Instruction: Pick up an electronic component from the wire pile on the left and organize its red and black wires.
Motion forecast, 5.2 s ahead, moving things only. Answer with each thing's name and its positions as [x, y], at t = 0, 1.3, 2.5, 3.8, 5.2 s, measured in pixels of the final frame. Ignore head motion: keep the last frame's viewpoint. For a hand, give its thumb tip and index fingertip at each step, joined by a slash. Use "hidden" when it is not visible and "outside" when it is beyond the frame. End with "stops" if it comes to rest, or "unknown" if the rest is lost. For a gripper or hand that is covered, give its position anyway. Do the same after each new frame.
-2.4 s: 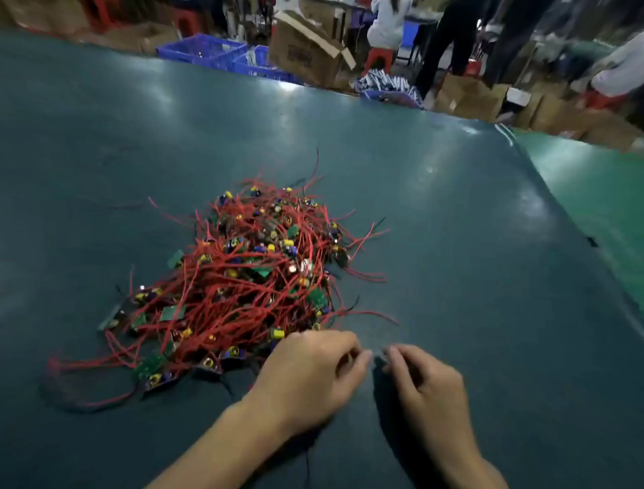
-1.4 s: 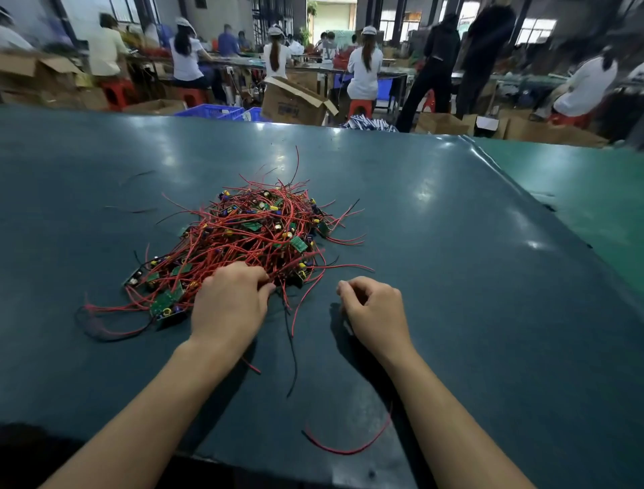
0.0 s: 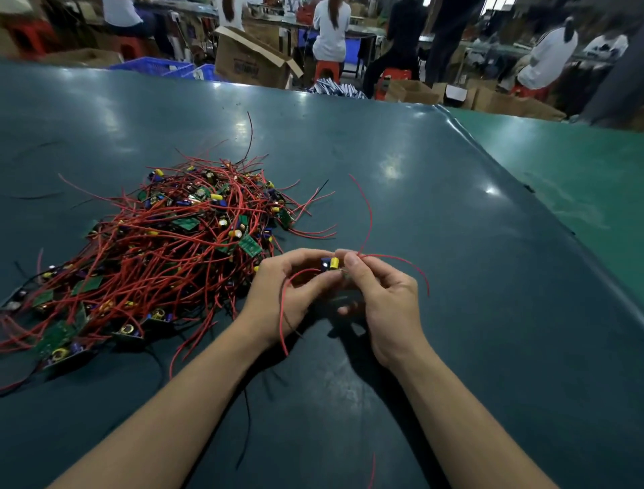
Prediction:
small circuit board with red and black wires: [330, 263] [331, 263] [330, 267] [334, 268] [351, 261]
left hand: [341, 278]/[338, 261] [338, 274]/[338, 264] [336, 278]/[337, 270] [337, 280]/[339, 266] [341, 263]/[342, 242]
right hand: [345, 257]/[335, 256] [393, 249]/[385, 250] [422, 251]/[424, 252] [414, 248]/[409, 251] [356, 258]/[347, 251]

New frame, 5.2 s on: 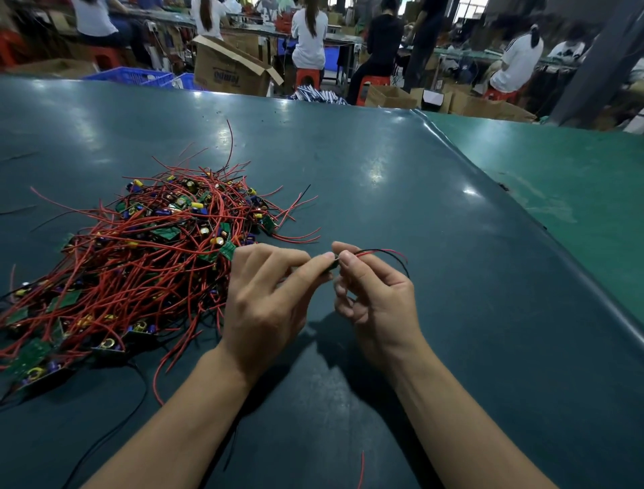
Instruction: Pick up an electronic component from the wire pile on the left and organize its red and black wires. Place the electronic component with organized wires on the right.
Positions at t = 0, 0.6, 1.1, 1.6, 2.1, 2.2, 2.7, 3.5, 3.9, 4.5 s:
small circuit board with red and black wires: [333, 262] [319, 267] [317, 272] [314, 273] [316, 270] [317, 271] [320, 274] [332, 266] [357, 261] [420, 250]
left hand: [323, 265]/[323, 244] [319, 270]/[310, 257] [316, 275]/[308, 262] [314, 277]/[306, 263] [314, 273]/[306, 261] [314, 273]/[306, 261] [319, 278]/[311, 264] [313, 277]/[321, 251] [287, 256]/[288, 256] [277, 257]/[273, 261]
right hand: [337, 259]/[328, 253] [372, 248]/[353, 262] [384, 247]/[367, 264] [370, 247]/[359, 257] [417, 247]/[399, 256] [418, 246]/[399, 256] [330, 263]/[320, 270] [321, 272]/[318, 283] [350, 262]/[354, 279] [417, 245]/[414, 269]

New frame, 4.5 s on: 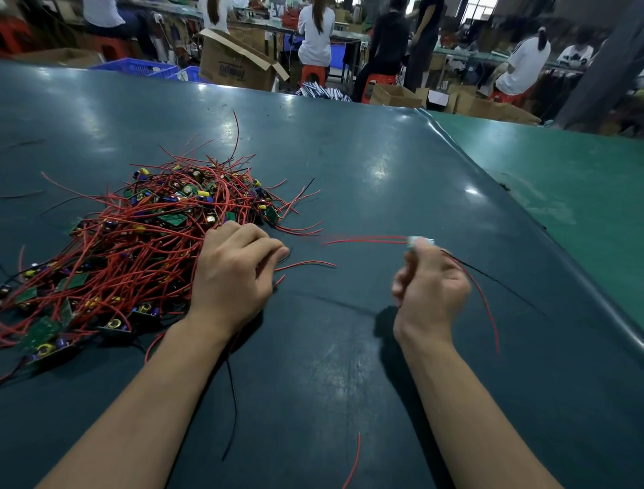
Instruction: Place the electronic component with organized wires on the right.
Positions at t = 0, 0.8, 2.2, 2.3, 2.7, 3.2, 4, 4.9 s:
small circuit board with red and black wires: [421, 242] [464, 288] stops
small circuit board with red and black wires: hidden [225, 239] [330, 263] [325, 262] [317, 264] [316, 263] [324, 269] [325, 274]
left hand: [281, 246]/[277, 250] [226, 241]/[218, 222] [327, 272]/[326, 258] [320, 263]/[323, 252] [324, 277]/[317, 260] [323, 278]/[317, 259] [329, 282]/[322, 266] [333, 274]/[324, 280]
right hand: [418, 238]/[415, 260] [425, 262]/[420, 263] [342, 257]/[335, 267] [343, 256]/[333, 262] [333, 253]/[322, 263] [390, 243]/[376, 257] [424, 242]/[408, 262] [333, 261]/[326, 263]

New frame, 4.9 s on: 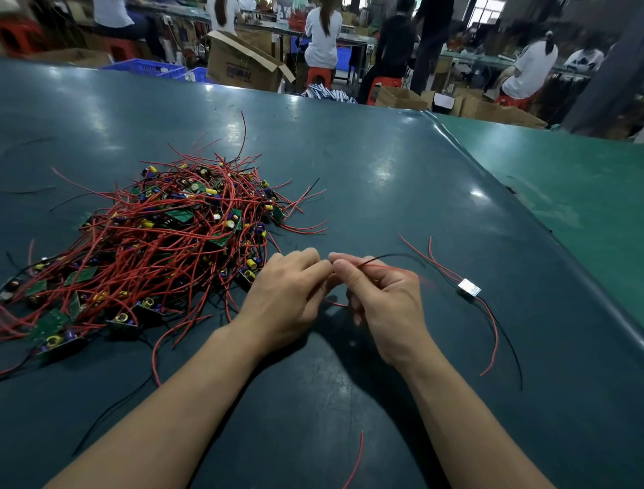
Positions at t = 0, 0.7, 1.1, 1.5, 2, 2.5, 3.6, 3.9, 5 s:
small circuit board with red and black wires: [330, 272] [318, 289] [323, 295] [309, 279] [298, 272] [323, 293] [314, 240] [337, 254] hidden
left hand: [337, 273]/[328, 278] [334, 274]/[323, 292] [339, 280]/[326, 301] [320, 262]/[318, 275] [309, 251]/[311, 264] [343, 281]/[336, 288] [311, 238]/[308, 232] [326, 253]/[330, 252] [312, 249]/[318, 255]
right hand: [338, 259]/[331, 261] [387, 243]/[381, 243] [396, 239]/[401, 249] [424, 232]/[419, 245] [369, 242]/[342, 256] [369, 252]/[364, 268] [320, 265]/[313, 276] [342, 253]/[335, 253] [448, 253]/[435, 261]

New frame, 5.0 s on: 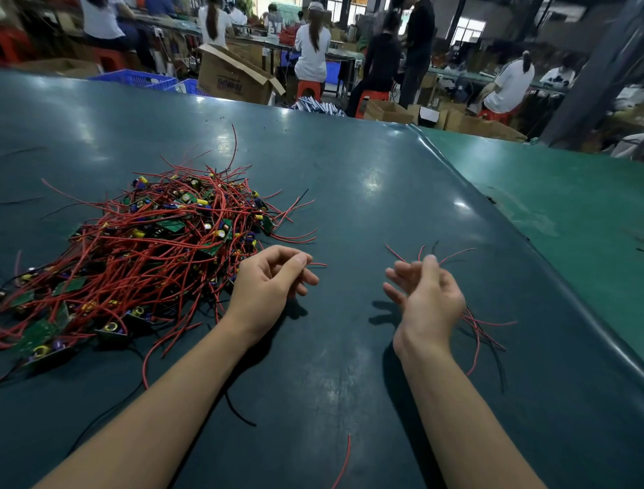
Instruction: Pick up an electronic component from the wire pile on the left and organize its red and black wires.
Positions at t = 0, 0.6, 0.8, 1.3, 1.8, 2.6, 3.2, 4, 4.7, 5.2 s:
small circuit board with red and black wires: hidden hidden hidden hidden hidden [240, 259] [270, 206] [328, 260] [318, 265] [318, 266]
left hand: [301, 257]/[306, 263] [274, 275]/[265, 272] [246, 262]/[241, 264] [258, 244]/[251, 246] [211, 243]/[199, 236] [245, 263]/[228, 253] [258, 208]/[259, 205] [313, 253]/[313, 271] [320, 271]/[312, 261] [313, 265]/[313, 261]
right hand: [431, 260]/[418, 268] [375, 266]/[368, 267] [374, 269]/[366, 271] [344, 276]/[337, 277] [343, 278]/[336, 280] [341, 278]/[335, 283] [333, 272]/[328, 274] [336, 258]/[329, 249] [326, 262]/[322, 258] [310, 273]/[312, 254]

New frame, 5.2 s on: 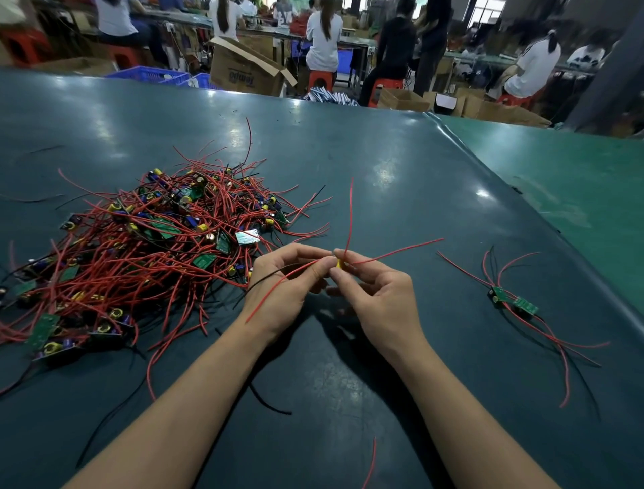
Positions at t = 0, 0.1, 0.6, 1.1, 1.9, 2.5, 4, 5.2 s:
small circuit board with red and black wires: [338, 263] [340, 262] [340, 259] [343, 268] [342, 266] [342, 278] [314, 273] [326, 298]
left hand: [333, 261]/[333, 258] [333, 261]/[333, 258] [333, 263]/[328, 251] [342, 274]/[339, 265] [343, 269]/[343, 268] [347, 268]/[348, 274] [318, 241]/[340, 262] [343, 283]/[345, 298]
right hand: [330, 270]/[332, 251] [331, 268]/[335, 251] [361, 255]/[350, 253] [349, 260]/[338, 261] [356, 254]/[345, 257] [396, 248]/[379, 249] [362, 257]/[350, 261] [397, 244]/[399, 249]

